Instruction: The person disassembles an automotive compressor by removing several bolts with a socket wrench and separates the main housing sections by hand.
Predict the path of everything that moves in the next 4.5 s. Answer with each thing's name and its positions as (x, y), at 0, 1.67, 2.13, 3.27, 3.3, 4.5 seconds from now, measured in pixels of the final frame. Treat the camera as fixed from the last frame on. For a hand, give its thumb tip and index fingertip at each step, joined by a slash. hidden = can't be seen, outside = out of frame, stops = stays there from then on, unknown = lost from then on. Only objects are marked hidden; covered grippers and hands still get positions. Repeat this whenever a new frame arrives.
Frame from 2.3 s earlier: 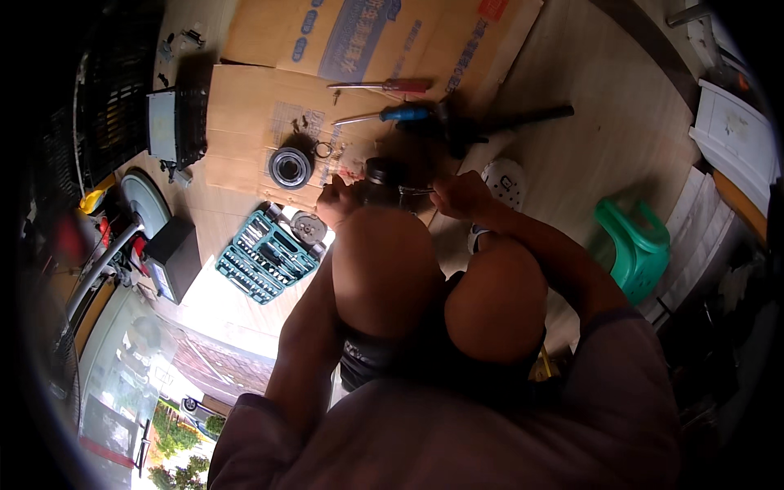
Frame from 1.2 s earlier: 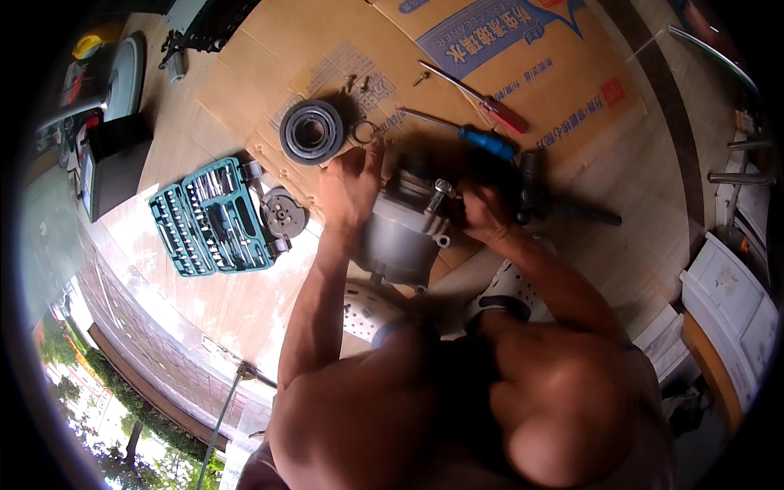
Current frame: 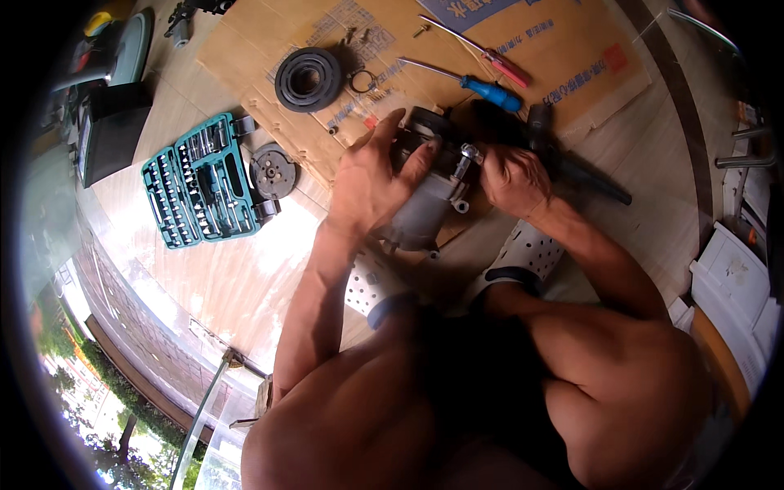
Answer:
silver automotive compressor: (424, 186) (419, 181) (411, 186) (402, 180) stops
ratchet socket wrench with black grip: (488, 163) (490, 249) stops
left hand: (431, 153)/(399, 117) (436, 215)/(367, 119) (350, 184)/(359, 185) (354, 141)/(358, 140) stops
right hand: (484, 164)/(487, 159) (440, 168)/(475, 174) (445, 169)/(477, 181) (449, 189)/(462, 208) (449, 190)/(461, 207) (453, 198)/(459, 203)

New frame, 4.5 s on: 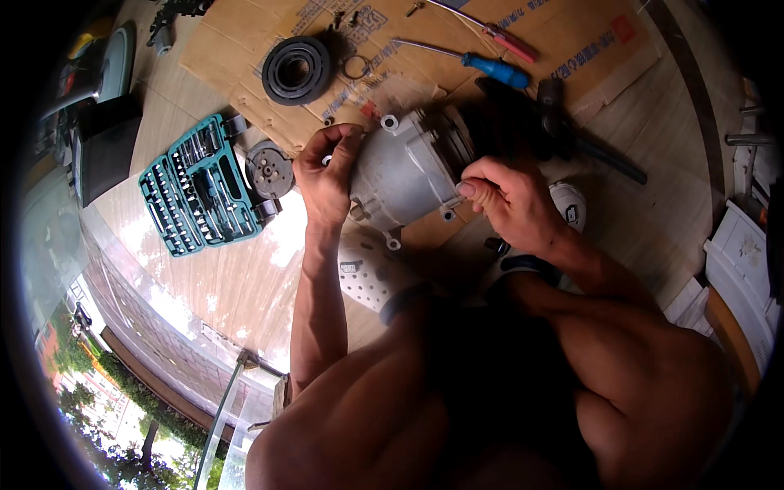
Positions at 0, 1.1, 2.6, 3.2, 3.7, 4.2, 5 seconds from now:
right hand: (460, 185)/(467, 189) (458, 186)/(465, 179) (461, 178)/(467, 177) (466, 181)/(467, 180) (462, 193)/(467, 186) (468, 189)/(469, 176) (455, 182)/(460, 170)

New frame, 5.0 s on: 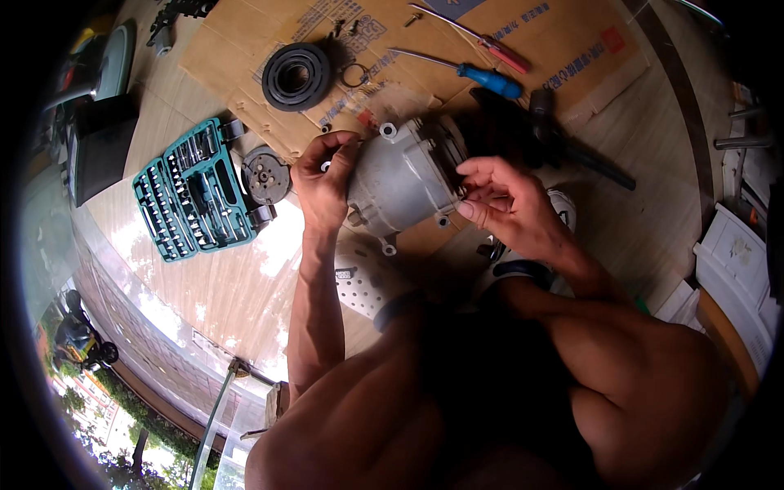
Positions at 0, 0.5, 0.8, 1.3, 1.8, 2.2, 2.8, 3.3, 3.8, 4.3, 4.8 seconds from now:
silver automotive compressor: (402, 176) (402, 177) (404, 169) (404, 168) (406, 166) (400, 179) (408, 175) (405, 167) (403, 155) (396, 160) (403, 170)
left hand: (351, 142)/(353, 137) (350, 143)/(354, 138) (345, 148)/(348, 144) (351, 149)/(359, 136) (364, 142)/(366, 141) (360, 146)/(361, 144) (365, 140)/(367, 142) (353, 142)/(356, 142) (363, 120)/(366, 121) (352, 133)/(354, 133) (356, 144)/(361, 144)
right hand: (452, 188)/(456, 177) (461, 191)/(465, 189) (450, 192)/(453, 200) (445, 179)/(446, 178) (449, 181)/(452, 177) (449, 181)/(450, 180) (458, 185)/(455, 181) (447, 182)/(443, 173) (442, 191)/(434, 179) (433, 184)/(442, 194) (444, 183)/(448, 191)

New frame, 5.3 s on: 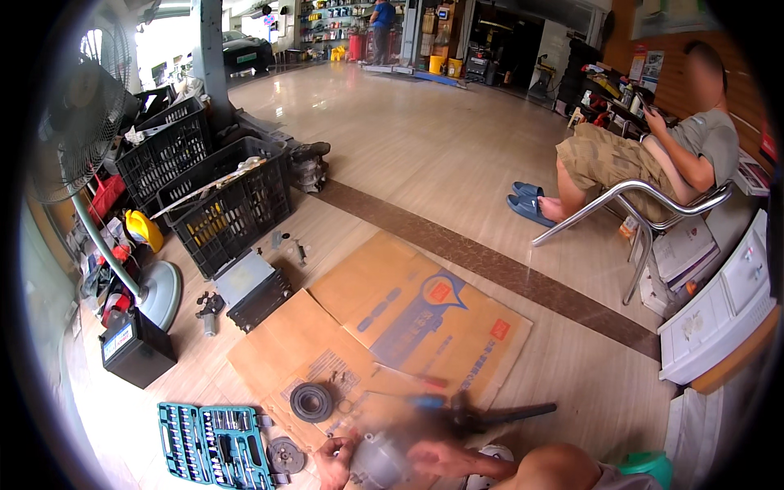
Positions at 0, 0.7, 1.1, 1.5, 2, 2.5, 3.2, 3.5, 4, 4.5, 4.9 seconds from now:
ratchet socket wrench with black grip: hidden (458, 462) (458, 462) (458, 462) (458, 462) (458, 462) (465, 476) (446, 482) (428, 430) (433, 445) (434, 443)
small steel housing bolt: hidden (414, 460) (426, 430) (402, 386) hidden hidden (398, 386) stops
right hand: (413, 462)/(408, 456) (419, 457)/(425, 459) (438, 438)/(436, 433) (408, 389)/(407, 383) (393, 438)/(395, 430) (400, 433)/(403, 429) (461, 483)/(459, 480) (452, 485)/(448, 483) (425, 435)/(417, 417) (422, 435)/(412, 427) (417, 431)/(415, 426)

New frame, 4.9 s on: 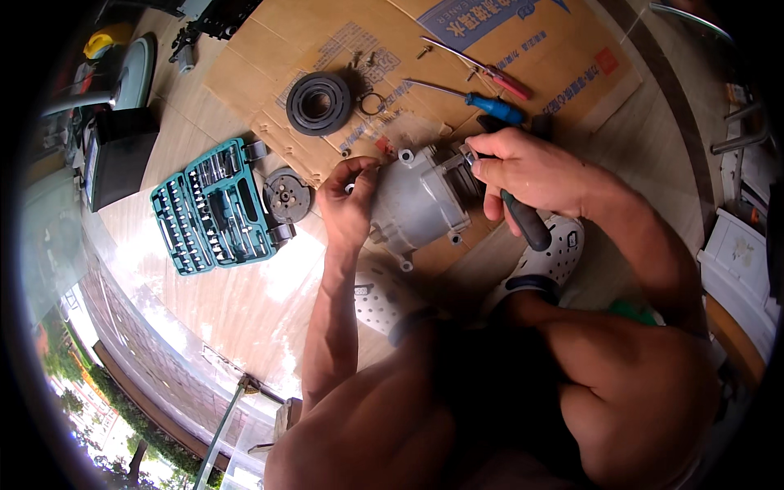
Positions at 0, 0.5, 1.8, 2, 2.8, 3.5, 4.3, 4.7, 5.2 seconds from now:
silver automotive compressor: (419, 197) (424, 200) (431, 199) (430, 206) (436, 215) (446, 223) (431, 217) (437, 213) (444, 214)
ratchet socket wrench with black grip: (505, 196) (504, 206) (501, 170) (488, 170) (488, 174) (496, 181) (483, 182) (480, 183) (485, 200)
left hand: (369, 167)/(372, 161) (372, 172)/(374, 167) (373, 183)/(377, 171) (376, 207)/(371, 183) (471, 188)/(455, 145) (487, 205)/(457, 151) (474, 208)/(443, 148) (403, 138)/(416, 146) (400, 163)/(404, 181)
right hand: (478, 165)/(470, 154) (487, 191)/(479, 143) (489, 172)/(515, 186) (481, 170)/(509, 184) (483, 164)/(497, 171) (485, 153)/(495, 128) (484, 186)/(494, 187) (485, 193)/(499, 196) (487, 210)/(506, 220)

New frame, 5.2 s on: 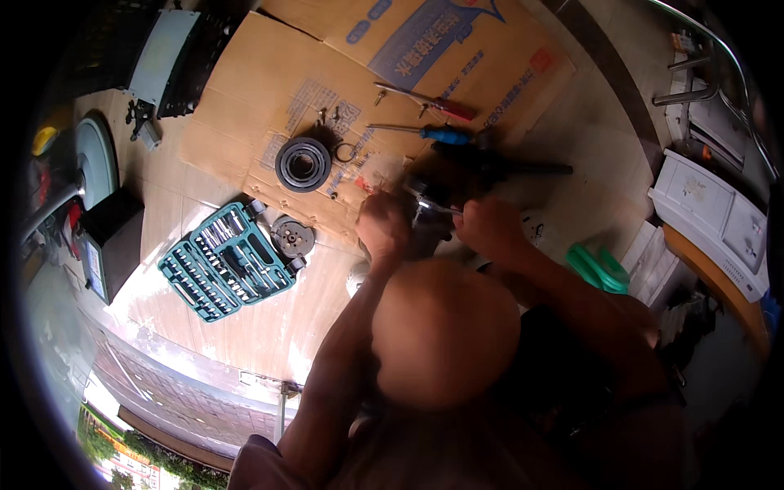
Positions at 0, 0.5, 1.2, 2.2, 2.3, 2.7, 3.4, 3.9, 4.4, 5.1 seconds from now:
silver automotive compressor: (424, 223) (425, 192) (435, 190) (430, 193) (431, 191) (431, 196) (419, 219) (423, 226) (421, 225) (423, 234)
ratchet socket wrench with black grip: (453, 212) hidden hidden hidden hidden hidden (440, 209) (464, 215) (460, 187) (464, 223)
left hand: (383, 192)/(387, 201) (391, 196)/(389, 207) (409, 185)/(396, 194) (400, 202)/(390, 211) (404, 202)/(395, 210) (405, 203)/(396, 210) (392, 191)/(386, 191) (403, 176)/(411, 172) (407, 177)/(410, 173) (415, 217)/(403, 196)
right hand: (456, 217)/(471, 220) (464, 239)/(473, 241) (466, 238)/(475, 239) (465, 245)/(473, 243) (466, 241)/(474, 240) (465, 247)/(472, 245) (438, 219)/(444, 215) (475, 235)/(484, 242) (474, 203)/(474, 193) (460, 222)/(472, 227)

